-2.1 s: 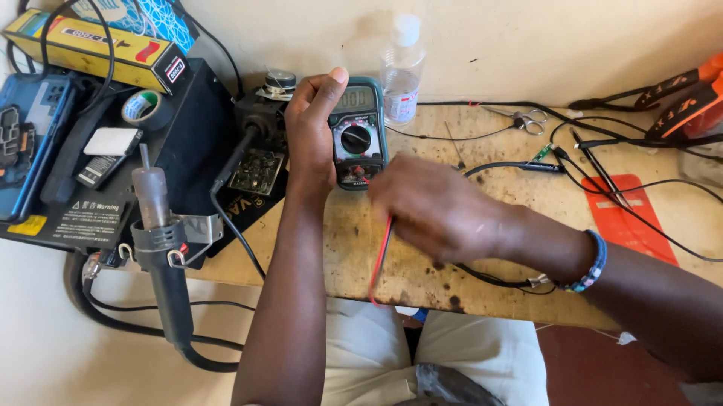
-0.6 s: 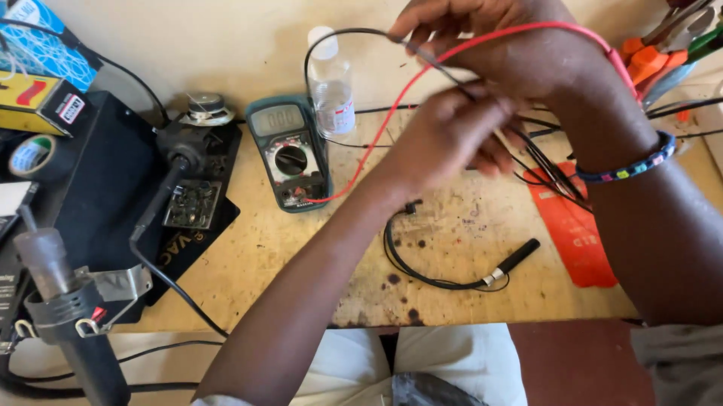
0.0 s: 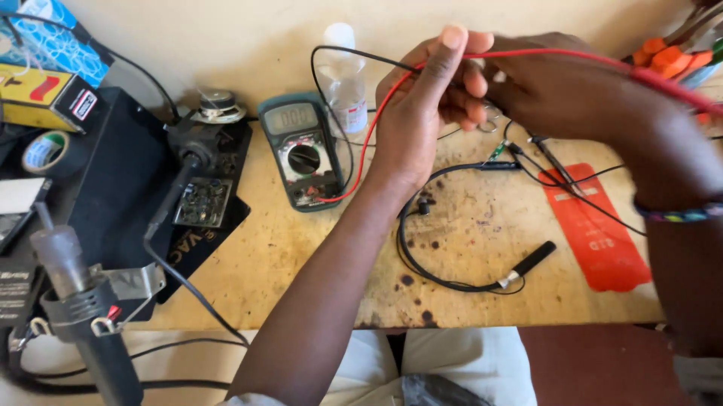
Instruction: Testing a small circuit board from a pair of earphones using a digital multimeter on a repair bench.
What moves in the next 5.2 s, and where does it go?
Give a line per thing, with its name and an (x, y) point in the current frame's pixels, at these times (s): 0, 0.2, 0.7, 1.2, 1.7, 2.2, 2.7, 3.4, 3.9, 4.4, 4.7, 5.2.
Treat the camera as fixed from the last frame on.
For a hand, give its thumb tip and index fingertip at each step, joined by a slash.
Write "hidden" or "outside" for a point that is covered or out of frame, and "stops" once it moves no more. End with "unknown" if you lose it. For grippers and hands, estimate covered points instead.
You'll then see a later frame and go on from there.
red test probe with lead: (671, 88) (633, 8) (497, 116) (474, 125) (488, 75) (455, 101) (453, 128) (433, 111) (435, 109) (437, 110) stops
black test probe with lead: (526, 118) (529, 119) (491, 108) (475, 94) (514, 41) (527, 104) (507, 139) (485, 135) (488, 133) (489, 135) (488, 135) (514, 98)
left hand: (449, 38)/(484, 39) (400, 31)/(446, 45) (391, 32)/(432, 49) (364, 30)/(409, 42) (496, 109)/(494, 100) (479, 131)/(479, 130) (463, 165)/(464, 163) (448, 135)/(451, 134) (447, 126)/(453, 130) (446, 129)/(454, 131) stops
right hand: (479, 75)/(494, 91) (529, 114)/(508, 117) (491, 95)/(496, 50) (479, 132)/(466, 124) (496, 53)/(482, 59) (517, 113)/(523, 112) (508, 147)/(528, 150) (471, 149)/(480, 148) (471, 147)/(483, 148) (472, 149)/(482, 150) (472, 148)/(481, 149) (479, 118)/(480, 121)

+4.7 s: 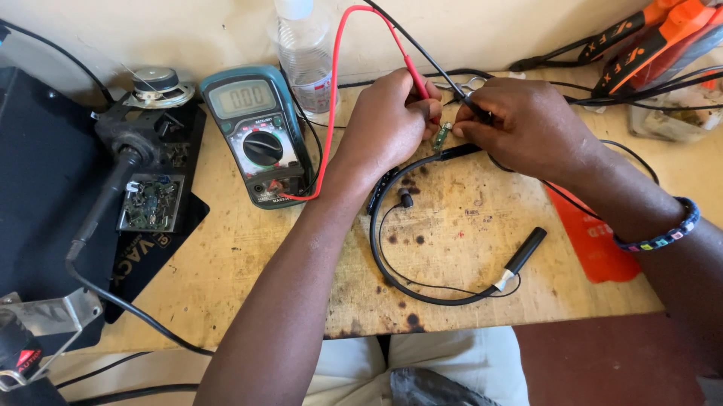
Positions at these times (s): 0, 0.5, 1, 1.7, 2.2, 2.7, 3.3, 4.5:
black test probe with lead: (477, 111) (507, 65) (473, 82) (469, 85) stops
right hand: (459, 126)/(469, 127) (467, 91)/(467, 94) (445, 114)/(450, 103) (443, 115)/(453, 102) (443, 117)/(455, 108) (444, 122)/(450, 107) stops

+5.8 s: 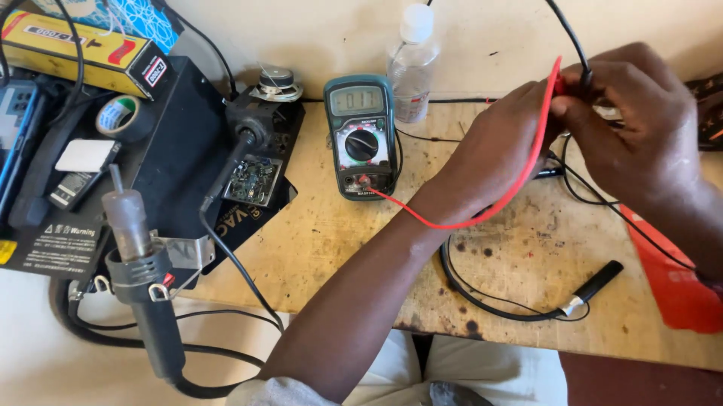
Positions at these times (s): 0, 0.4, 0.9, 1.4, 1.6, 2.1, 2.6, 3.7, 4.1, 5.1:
red test probe with lead: (557, 86) (431, 167) (291, 259) (318, 217) stops
black test probe with lead: (584, 81) (491, 141) (394, 203) (312, 256) stops
small green circuit board: (524, 157) (524, 157) (524, 157) (524, 157) (524, 157) (538, 132) (551, 105) (527, 122) stops
black neckband earphones: (454, 279) (454, 279) (454, 279) (454, 279) (454, 279) (454, 279) (471, 249) (463, 235) stops
black charging cable: hidden hidden hidden (554, 151) (554, 151) (571, 140) (588, 128) (541, 119) stops
left hand: (561, 114)/(576, 93) (582, 123)/(590, 104) (601, 115)/(608, 97) (514, 89)/(532, 93) (518, 70)/(548, 71) (505, 111)/(521, 107) (515, 95)/(515, 96) (532, 105)/(531, 119) stops
right hand: (557, 96)/(570, 74) (379, 158)/(360, 144) (310, 248)/(295, 228) (545, 84)/(543, 76) (553, 132)/(541, 130) (554, 127)/(559, 122) (563, 104)/(565, 90) (538, 125)/(551, 115) (537, 124)/(554, 119) (536, 126)/(557, 121)

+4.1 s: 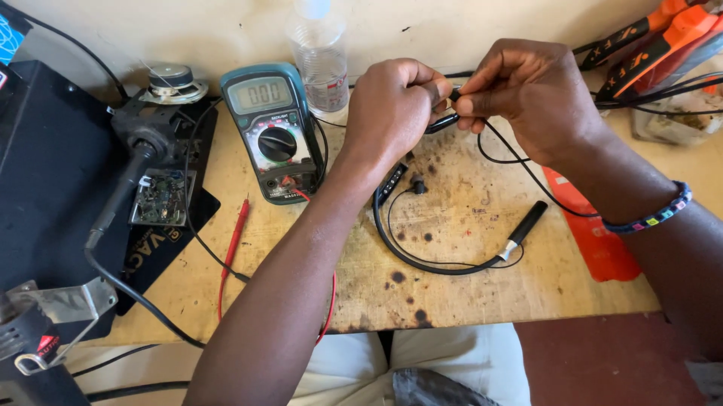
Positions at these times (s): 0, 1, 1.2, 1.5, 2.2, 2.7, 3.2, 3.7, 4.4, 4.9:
small green circuit board: (447, 101) (448, 102) (449, 99) (452, 100) (453, 100) (445, 102) (437, 103) (439, 104) (447, 86) (451, 86)
black charging cable: (458, 97) (457, 98) (458, 95) (460, 96) (461, 97) (463, 96) (489, 124) stops
left hand: (446, 83)/(449, 97) (447, 86)/(448, 97) (446, 84)/(448, 93) (450, 84)/(450, 94) (450, 84)/(453, 95) (410, 69)/(422, 59) (451, 74)/(455, 82) (451, 84)/(446, 85) (434, 103)/(434, 107) (429, 102)/(432, 104)
right hand: (455, 102)/(470, 95) (454, 104)/(473, 97) (454, 101)/(474, 95) (456, 104)/(477, 96) (457, 104)/(478, 95) (465, 106)/(484, 98) (470, 82)/(466, 72) (450, 99)/(443, 72) (462, 88)/(469, 73) (463, 87)/(467, 75)

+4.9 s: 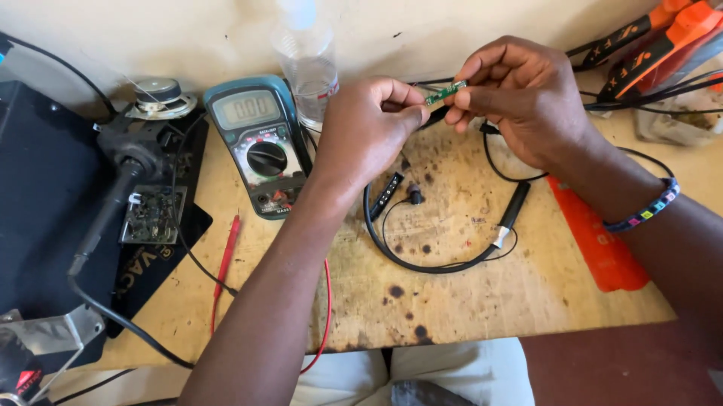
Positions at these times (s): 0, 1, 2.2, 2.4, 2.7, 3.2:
teal digital multimeter: (261, 148) (261, 148) (259, 154) (247, 154) (249, 142) (253, 150)
small green circuit board: (445, 94) (438, 128) (448, 119) stops
black neckband earphones: (377, 241) (388, 260) (409, 253) (411, 253) (510, 211) (416, 255)
left hand: (423, 110)/(427, 112) (409, 130)/(410, 145) (415, 135)/(408, 130) (419, 133)/(409, 132) (430, 125)/(416, 128) (433, 124)/(417, 132)
right hand: (458, 94)/(462, 81) (384, 72)/(379, 65) (261, 152)/(260, 95) (243, 155)/(269, 120) (245, 175)/(272, 174) (258, 166)/(295, 172)

